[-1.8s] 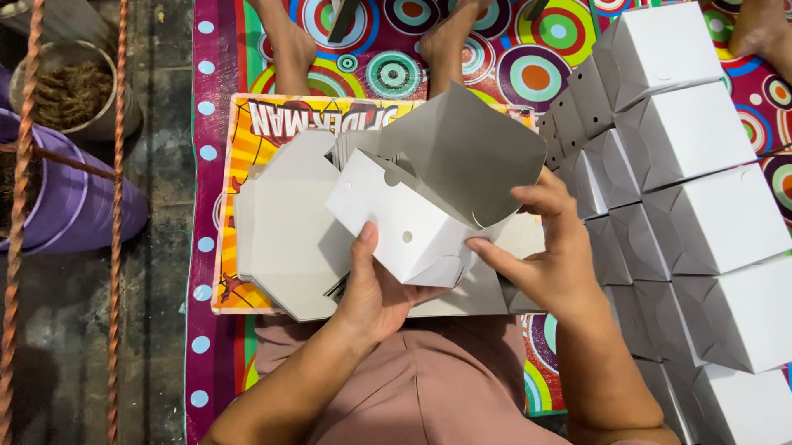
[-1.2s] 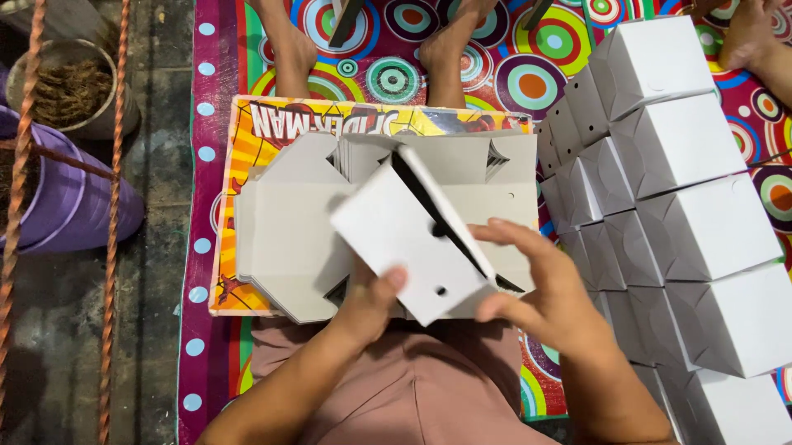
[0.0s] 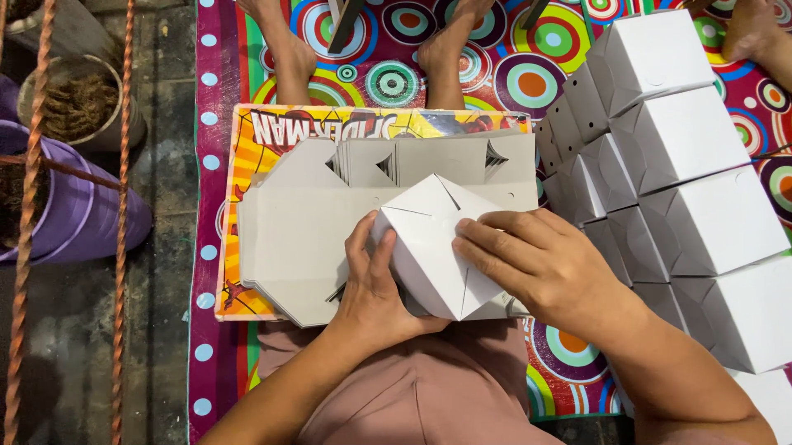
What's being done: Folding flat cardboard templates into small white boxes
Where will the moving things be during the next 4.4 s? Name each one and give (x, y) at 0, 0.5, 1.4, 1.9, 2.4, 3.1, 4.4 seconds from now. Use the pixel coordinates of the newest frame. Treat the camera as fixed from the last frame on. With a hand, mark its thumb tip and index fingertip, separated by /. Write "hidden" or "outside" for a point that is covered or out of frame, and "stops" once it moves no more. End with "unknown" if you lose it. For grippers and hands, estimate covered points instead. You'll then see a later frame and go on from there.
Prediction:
white cardboard box: (439, 247) (460, 254) (483, 206) (496, 208) (500, 203) (660, 207) outside
left hand: (448, 320)/(388, 234) (463, 327)/(394, 232) (449, 287)/(399, 207) (439, 295)/(418, 203) (464, 284)/(439, 211) (480, 304)/(494, 309) (467, 329)/(488, 289)
right hand: (488, 258)/(459, 242) (488, 260)/(491, 188) (475, 282)/(528, 180) (473, 276)/(544, 178) (469, 287)/(528, 187) (501, 285)/(577, 197) (729, 413)/(780, 383)

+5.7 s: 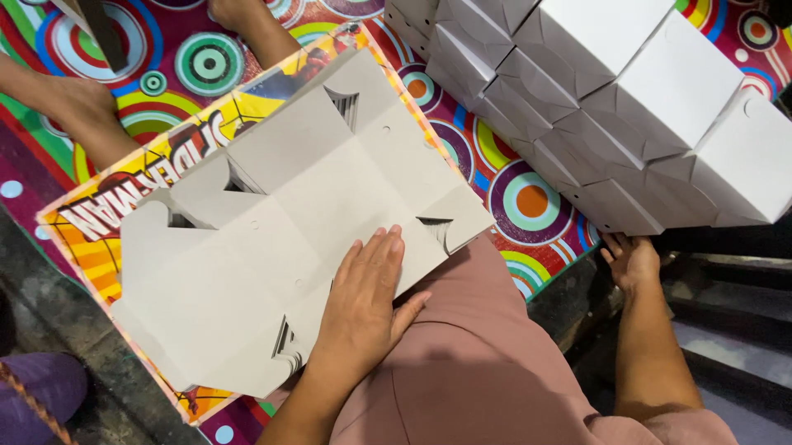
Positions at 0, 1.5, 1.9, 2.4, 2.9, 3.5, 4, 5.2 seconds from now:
white cardboard box: (740, 161) (659, 58) (644, 64) stops
white cardboard box template: (297, 222) (297, 222) (297, 222) (297, 222) (297, 222) (289, 239) (294, 247) (278, 238)
stack of white boxes: (643, 200) (568, 119) (562, 126) stops
left hand: (427, 291)/(400, 243) (421, 298)/(400, 254) (412, 309)/(387, 259) (393, 298)/(378, 263) (391, 300)/(367, 255) (331, 270)/(337, 267) (367, 271)/(367, 273) (334, 341)/(271, 341)
right hand: (633, 228)/(625, 217) (564, 158)/(564, 152) (516, 183)/(518, 191) (488, 187)/(476, 179) (462, 263)/(442, 245) (492, 192)/(466, 208) (433, 229)/(407, 236) (442, 246)/(444, 237)

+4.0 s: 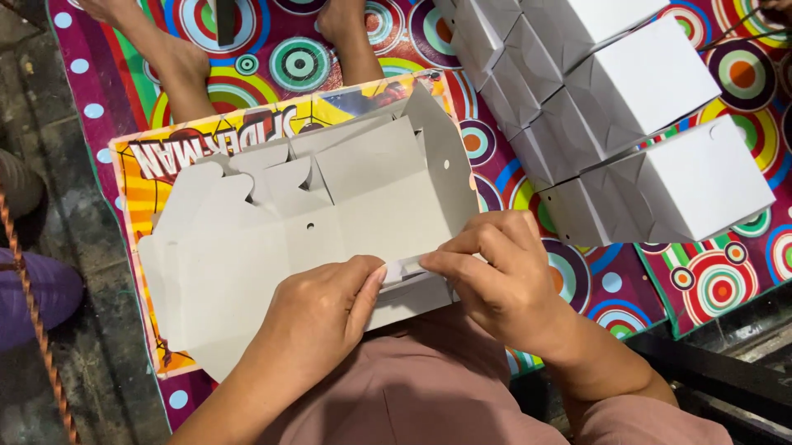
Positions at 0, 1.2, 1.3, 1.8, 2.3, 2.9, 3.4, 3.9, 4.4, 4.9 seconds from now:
white cardboard box template: (322, 235) (311, 222) (329, 224) (337, 210) (348, 214) (377, 258) (349, 248) (374, 262) (386, 260) (395, 269)
left hand: (379, 276)/(378, 279) (328, 328)/(278, 303) (325, 318)/(293, 292) (378, 279)/(359, 275) (378, 283)/(366, 267) (305, 350)/(311, 316) (377, 423)/(316, 270) (299, 340)/(302, 351) (356, 313)/(376, 293) (363, 323)/(394, 257)
right hand: (451, 257)/(426, 256) (454, 275)/(458, 267) (440, 273)/(443, 270) (418, 266)/(418, 266) (415, 267)/(418, 263) (611, 190)/(612, 143) (376, 330)/(376, 269) (407, 253)/(382, 222) (406, 265)/(403, 228) (419, 286)/(424, 242)

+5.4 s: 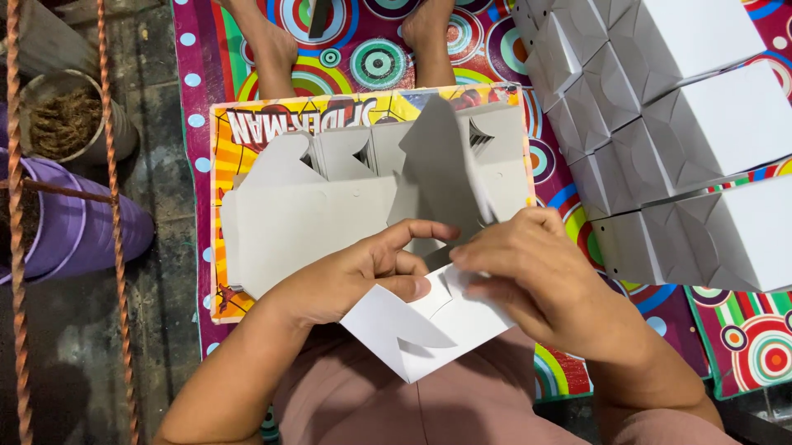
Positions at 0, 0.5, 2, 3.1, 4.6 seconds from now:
white cardboard box template: (439, 272) (439, 251) (446, 224) (422, 214) (438, 262)
left hand: (427, 283)/(455, 236) (402, 281)/(388, 262) (333, 241)/(412, 204) (362, 238)/(413, 225) (448, 319)/(375, 264)
right hand: (471, 291)/(461, 263) (458, 350)/(457, 256) (436, 308)/(538, 274) (470, 255)/(489, 229) (479, 280)/(460, 265)

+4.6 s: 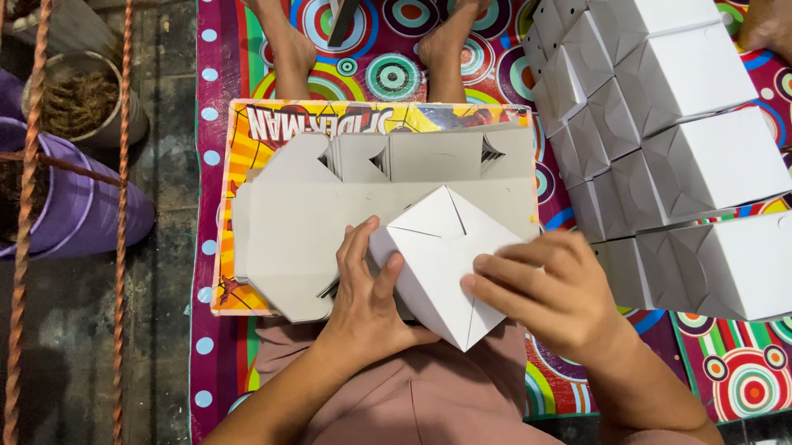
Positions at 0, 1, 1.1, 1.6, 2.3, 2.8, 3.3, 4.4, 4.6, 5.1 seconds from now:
white cardboard box template: (452, 266) (452, 239) (458, 236) (475, 228) (525, 301) (697, 399) (664, 349) (645, 331) (647, 325) (651, 329)
white cardboard box template: (334, 216) (334, 216) (334, 216) (334, 216) (334, 216) (334, 216) (334, 216) (334, 216) (334, 216) (444, 198)
left hand: (452, 324)/(395, 261) (444, 313)/(393, 242) (442, 317)/(392, 234) (451, 318)/(412, 233) (479, 332)/(438, 275) (517, 353)/(521, 296) (497, 334)/(505, 295) (451, 316)/(441, 284) (447, 298)/(440, 283) (424, 249)/(416, 254)
right hand: (492, 284)/(475, 269) (444, 318)/(509, 218) (445, 316)/(517, 220) (449, 325)/(515, 219) (538, 289)/(492, 253) (718, 394)/(715, 358) (607, 370)/(682, 350) (606, 325)/(643, 334) (600, 324)/(614, 316) (556, 282)/(564, 262)

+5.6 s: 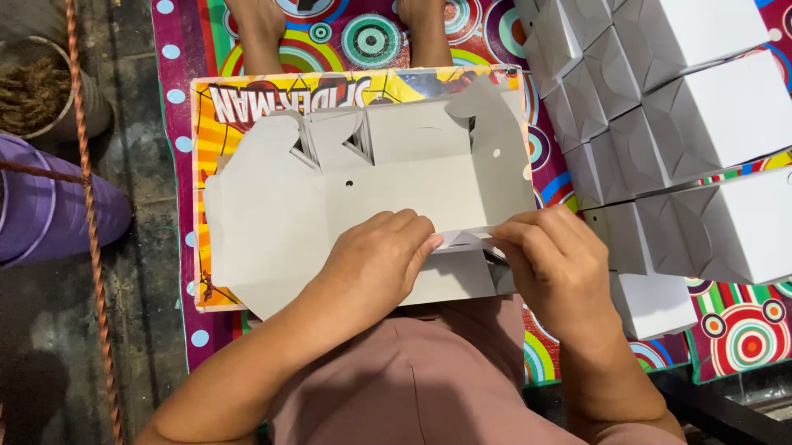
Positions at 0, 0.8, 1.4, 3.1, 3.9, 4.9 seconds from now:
white cardboard box template: (377, 198) (369, 200) (371, 210) (404, 182) (410, 199) (444, 223)
left hand: (435, 241)/(425, 249) (437, 241)/(428, 252) (405, 351)/(404, 325) (441, 253)/(445, 213) (375, 333)/(393, 225) (381, 194)/(365, 228)
right hand: (500, 229)/(495, 233) (460, 242)/(473, 253) (515, 228)/(515, 234) (465, 238)/(463, 222) (467, 317)/(466, 249) (483, 232)/(513, 184)

